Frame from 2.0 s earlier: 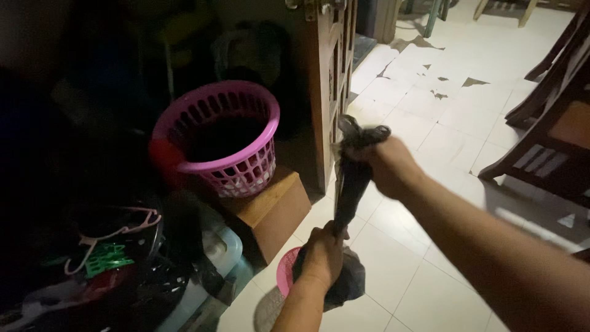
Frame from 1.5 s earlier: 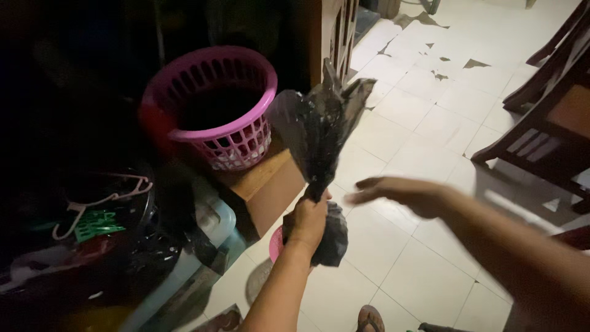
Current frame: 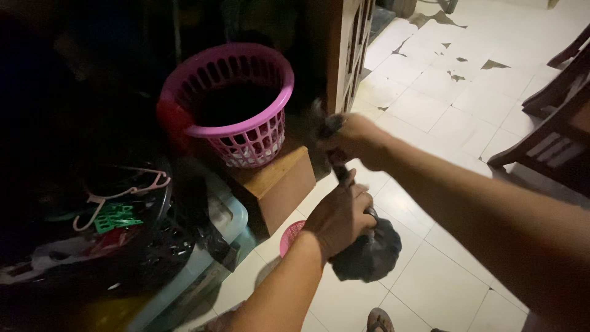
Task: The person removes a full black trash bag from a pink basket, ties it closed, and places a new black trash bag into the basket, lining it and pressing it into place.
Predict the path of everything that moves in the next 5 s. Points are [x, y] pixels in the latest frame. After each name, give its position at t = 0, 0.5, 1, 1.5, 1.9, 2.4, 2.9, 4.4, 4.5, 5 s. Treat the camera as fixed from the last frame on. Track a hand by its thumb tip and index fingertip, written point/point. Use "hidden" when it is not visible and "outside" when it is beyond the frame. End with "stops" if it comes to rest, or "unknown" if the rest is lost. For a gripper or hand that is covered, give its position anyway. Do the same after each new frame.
full black trash bag: [367, 249] [345, 205] [342, 210] [325, 197] [339, 201] [337, 189] [343, 217] [346, 238] [338, 235] [329, 219]
left hand: [370, 229]/[364, 229] [334, 163]/[344, 183] [340, 159]/[346, 169] [305, 177]/[311, 171] [323, 184]/[322, 184] [327, 178]/[326, 176] [318, 201]/[322, 204] [356, 207]/[360, 202] [347, 196]/[347, 197] [320, 188]/[325, 188]
right hand: [319, 145]/[320, 141] [345, 154]/[355, 155] [330, 183]/[334, 169] [360, 207]/[364, 213] [359, 187]/[349, 174] [334, 196]/[322, 199] [364, 198]/[364, 203] [329, 172]/[324, 165] [333, 169]/[330, 161] [327, 187]/[317, 196]

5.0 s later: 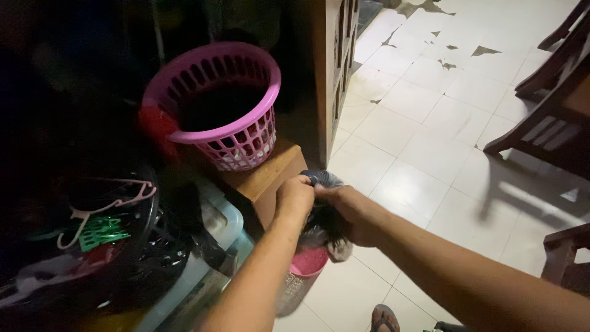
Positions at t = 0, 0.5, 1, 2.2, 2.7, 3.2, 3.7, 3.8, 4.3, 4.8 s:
full black trash bag: [323, 219] [324, 219] [323, 221] [344, 223] [335, 218] [339, 226] [345, 223] [342, 221] [338, 226] [338, 227]
left hand: [312, 187]/[317, 187] [302, 193]/[301, 184] [296, 200]/[298, 194] [328, 209]/[337, 206] [318, 184]/[325, 176] [330, 179]/[322, 180] [322, 179]/[314, 168] [325, 181]/[316, 172] [324, 190]/[318, 182] [314, 184]/[307, 183]
right hand: [317, 187]/[307, 197] [330, 199]/[329, 198] [336, 198]/[334, 199] [350, 157]/[352, 148] [330, 189]/[323, 181] [333, 189]/[332, 193] [328, 184]/[327, 183] [329, 185]/[331, 186] [337, 186]/[332, 187] [330, 191]/[335, 199]

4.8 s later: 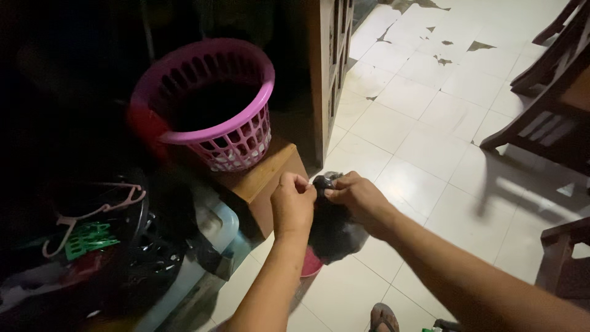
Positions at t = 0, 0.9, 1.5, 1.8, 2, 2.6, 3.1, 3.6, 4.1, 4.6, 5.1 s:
full black trash bag: [336, 229] [330, 232] [333, 230] [337, 226] [340, 224] [347, 216] [347, 216] [341, 211] [337, 193] [346, 182] [332, 182]
left hand: [310, 184]/[302, 183] [319, 192]/[306, 194] [334, 185]/[317, 196] [338, 190]/[321, 201] [341, 193]/[323, 201] [348, 191]/[334, 200] [346, 184]/[333, 193] [324, 176]/[310, 184] [324, 161]/[319, 173] [329, 154]/[333, 168] [316, 161]/[322, 173]
right hand: [326, 191]/[331, 199] [318, 209]/[314, 181] [328, 201]/[329, 198] [339, 197]/[336, 194] [344, 194]/[340, 191] [353, 187]/[345, 181] [346, 189]/[346, 183] [342, 184]/[338, 181] [350, 191]/[332, 172] [339, 167]/[334, 168] [331, 179]/[323, 171]

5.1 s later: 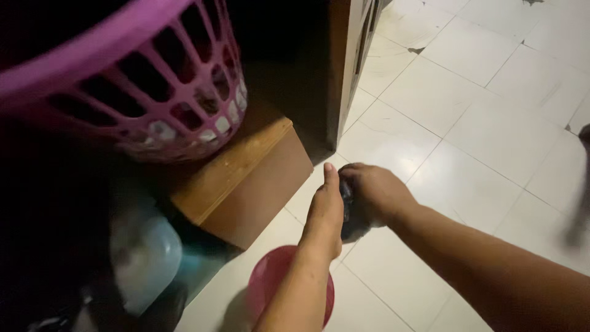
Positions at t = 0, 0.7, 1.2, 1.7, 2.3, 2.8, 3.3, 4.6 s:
full black trash bag: [354, 210] [334, 212] [342, 233] stops
empty black trash bag: [112, 304] [112, 304] [112, 304] [112, 304] [112, 304] [124, 297] [201, 279] [261, 232]
left hand: [325, 164]/[334, 181] [319, 197]/[325, 200] [322, 200]/[325, 201] [277, 211]/[281, 205] [145, 292]/[110, 293] [140, 300]/[129, 310] [191, 273]/[188, 259] [255, 238]/[261, 231]
right hand: [350, 196]/[336, 179] [336, 206]/[326, 196] [326, 209]/[318, 192] [291, 219]/[273, 203] [199, 268]/[173, 254] [171, 278]/[143, 256] [160, 277]/[166, 266] [280, 237]/[284, 226]

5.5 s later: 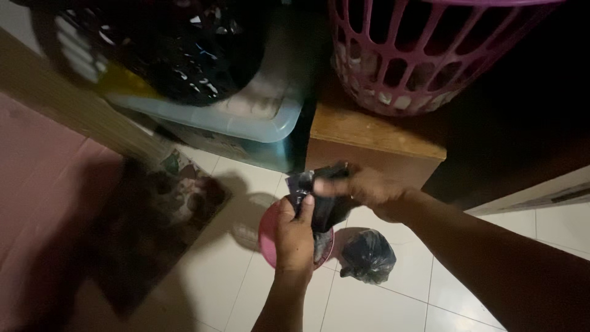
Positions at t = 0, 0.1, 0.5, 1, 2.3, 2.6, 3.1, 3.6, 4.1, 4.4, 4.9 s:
empty black trash bag: [324, 198] [316, 200] [317, 202] [309, 186] [291, 209] [280, 204] [284, 194] [237, 211] hidden hidden hidden
left hand: [305, 194]/[310, 196] [297, 196]/[303, 205] [295, 184]/[297, 194] [321, 201]/[315, 198] [261, 168]/[273, 173] [265, 177]/[272, 178] [273, 177]/[280, 188] [216, 187]/[224, 190] unknown
right hand: [326, 185]/[321, 179] [320, 197]/[320, 188] [312, 183]/[311, 178] [297, 139]/[301, 144] [275, 200]/[285, 178] [265, 198]/[281, 186] [263, 166]/[267, 172] [216, 196]/[236, 173] unknown

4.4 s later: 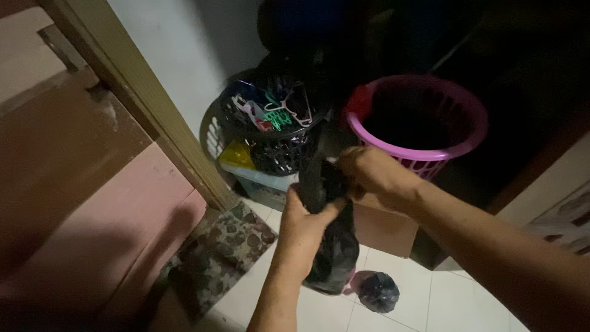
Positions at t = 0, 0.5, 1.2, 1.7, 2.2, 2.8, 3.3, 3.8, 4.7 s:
empty black trash bag: [332, 231] [332, 198] [374, 179] [379, 217] [368, 226] [373, 260] [386, 257] [369, 229] [359, 259]
left hand: [333, 193]/[318, 183] [315, 180]/[313, 182] [375, 201]/[365, 198] [345, 198]/[334, 201] [324, 207]/[328, 202] [339, 227]/[337, 219] [346, 252]/[345, 248] [329, 222]/[336, 220] [345, 225]/[346, 225]
right hand: [348, 178]/[341, 177] [342, 168]/[341, 142] [395, 148]/[382, 152] [389, 170]/[380, 178] [383, 200]/[372, 197] [373, 228]/[364, 230] [394, 206]/[389, 216] [403, 198]/[399, 209] [361, 215]/[351, 217]

